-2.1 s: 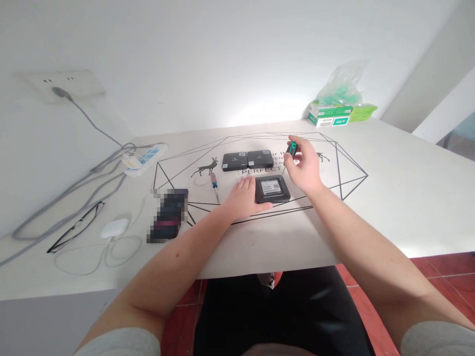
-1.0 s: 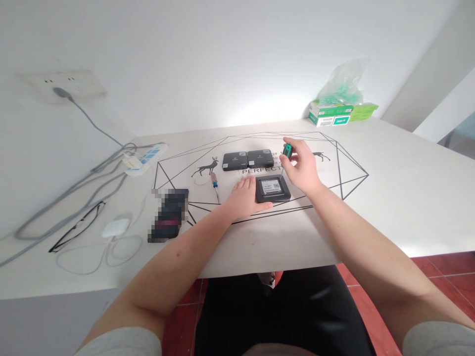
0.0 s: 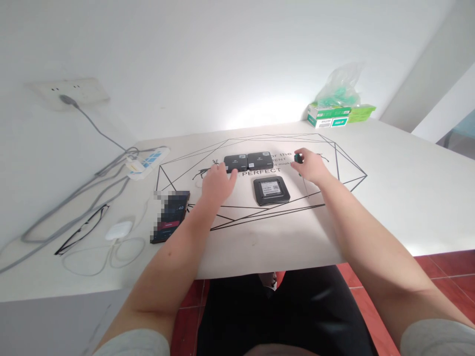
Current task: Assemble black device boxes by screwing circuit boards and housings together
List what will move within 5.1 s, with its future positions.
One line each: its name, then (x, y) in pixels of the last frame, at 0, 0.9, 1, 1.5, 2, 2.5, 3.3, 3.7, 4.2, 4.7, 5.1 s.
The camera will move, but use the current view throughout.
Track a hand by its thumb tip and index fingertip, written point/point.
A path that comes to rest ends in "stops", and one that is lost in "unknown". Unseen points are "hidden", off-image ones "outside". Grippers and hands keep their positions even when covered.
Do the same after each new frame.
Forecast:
green and black screwdriver: (299, 159) (303, 177) stops
small red and blue screwdriver: (222, 182) (237, 169) (238, 169) (239, 172) (240, 170) (259, 167) (252, 164) (228, 170) (231, 172) (234, 174) (239, 175)
left hand: (236, 174)/(226, 168) (233, 159)/(226, 164) (236, 161)/(228, 165) (238, 163)/(232, 167) (240, 162)/(233, 166) (258, 171)/(257, 158) (253, 170)/(249, 153) (232, 169)/(216, 162) (235, 172)/(222, 163) (239, 173)/(228, 164) (247, 179)/(238, 167)
right hand: (293, 164)/(294, 155) (272, 211)/(260, 181) (272, 211)/(260, 181) (272, 211)/(260, 181) (272, 211)/(260, 180) (272, 211)/(259, 181) (264, 208)/(255, 181) (265, 208)/(255, 180) stops

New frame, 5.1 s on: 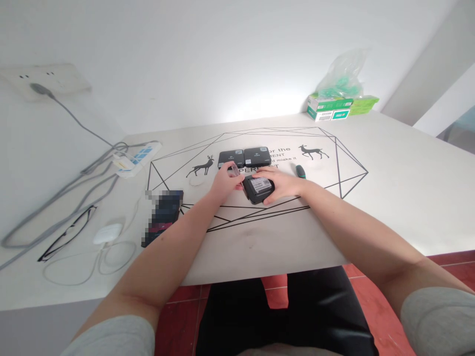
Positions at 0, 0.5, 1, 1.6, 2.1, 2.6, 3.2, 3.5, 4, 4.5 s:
small red and blue screwdriver: (235, 172) (222, 169) (225, 168) (227, 171) (226, 170) (229, 171) (229, 170) (229, 169) (235, 179) (232, 180)
left hand: (244, 176)/(234, 163) (225, 165)/(209, 156) (229, 167)/(214, 158) (231, 170)/(216, 159) (232, 172)/(218, 160) (233, 170)/(221, 158) (233, 169)/(221, 158) (234, 169)/(222, 158) (237, 175)/(229, 162) (243, 188)/(244, 171)

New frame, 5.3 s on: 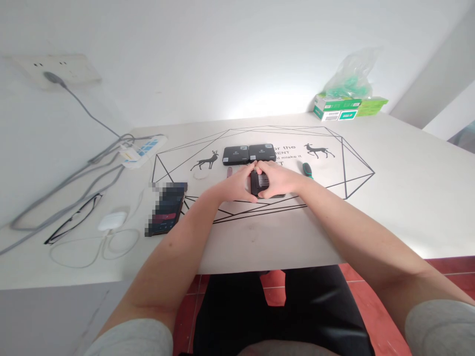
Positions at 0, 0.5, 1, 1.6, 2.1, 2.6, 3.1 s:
green and black screwdriver: (308, 172) (308, 172) (308, 172) (308, 172) (310, 176) (297, 147) (288, 146)
right hand: (262, 196)/(262, 176) (264, 197)/(262, 178) (264, 197)/(262, 177) (264, 197)/(261, 177) (283, 156)/(291, 151) (292, 145)/(300, 130) (280, 149)/(286, 133)

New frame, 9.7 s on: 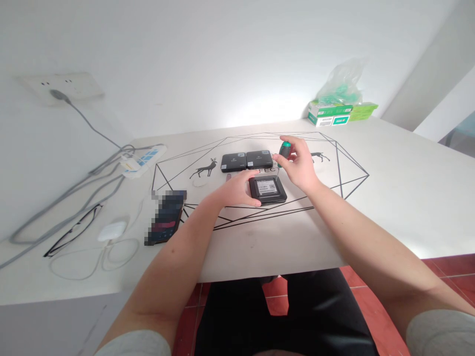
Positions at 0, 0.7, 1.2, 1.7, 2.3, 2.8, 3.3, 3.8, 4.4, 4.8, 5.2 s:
green and black screwdriver: (284, 155) (280, 157) (281, 156) (282, 155) (284, 154) (283, 153) (294, 148) (298, 176) stops
black device cover with white label: (267, 188) (268, 188) (268, 188) (268, 188) (267, 188) (267, 187) (268, 188) (267, 188) (267, 185) (265, 169) (266, 166)
left hand: (261, 205)/(260, 172) (261, 205)/(259, 173) (261, 205)/(260, 173) (261, 205)/(261, 173) (260, 203)/(260, 173) (261, 205)/(260, 173) (260, 203)/(260, 176) (261, 204)/(260, 178) (262, 203)/(256, 167) (262, 190)/(249, 160) (264, 185)/(250, 160)
right hand: (275, 157)/(280, 139) (278, 154)/(275, 145) (278, 151)/(276, 141) (280, 149)/(277, 139) (282, 151)/(282, 138) (279, 153)/(283, 137) (289, 144)/(297, 129) (295, 174)/(296, 165) (276, 173)/(280, 181) (274, 148)/(269, 161) (262, 162)/(263, 163)

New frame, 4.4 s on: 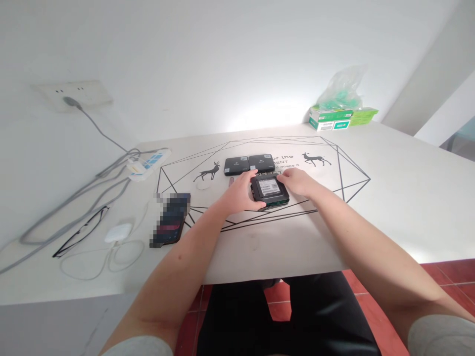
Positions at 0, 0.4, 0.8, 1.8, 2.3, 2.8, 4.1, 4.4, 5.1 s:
black device cover with white label: (269, 188) (268, 173) (269, 169) (253, 190) (271, 171) (272, 171) (267, 224) stops
green circuit board: hidden (270, 197) (270, 197) (270, 197) (270, 197) (270, 197) (265, 186) (254, 187) (265, 189)
black device housing tray: (272, 203) (272, 203) (272, 203) (272, 203) (272, 203) (272, 203) (266, 190) (266, 191) (267, 195)
left hand: (265, 206)/(259, 171) (265, 193)/(252, 164) (267, 188)/(253, 164) (239, 177)/(251, 177) (230, 167)/(240, 165) (237, 163)/(245, 163) (259, 200)/(258, 183) unknown
right hand: (278, 176)/(283, 184) (277, 152)/(272, 164) (266, 166)/(266, 166) (250, 213)/(245, 175) (261, 188)/(268, 156) (263, 186)/(268, 156) (270, 250)/(255, 222) (257, 194)/(256, 195) (258, 188)/(259, 187)

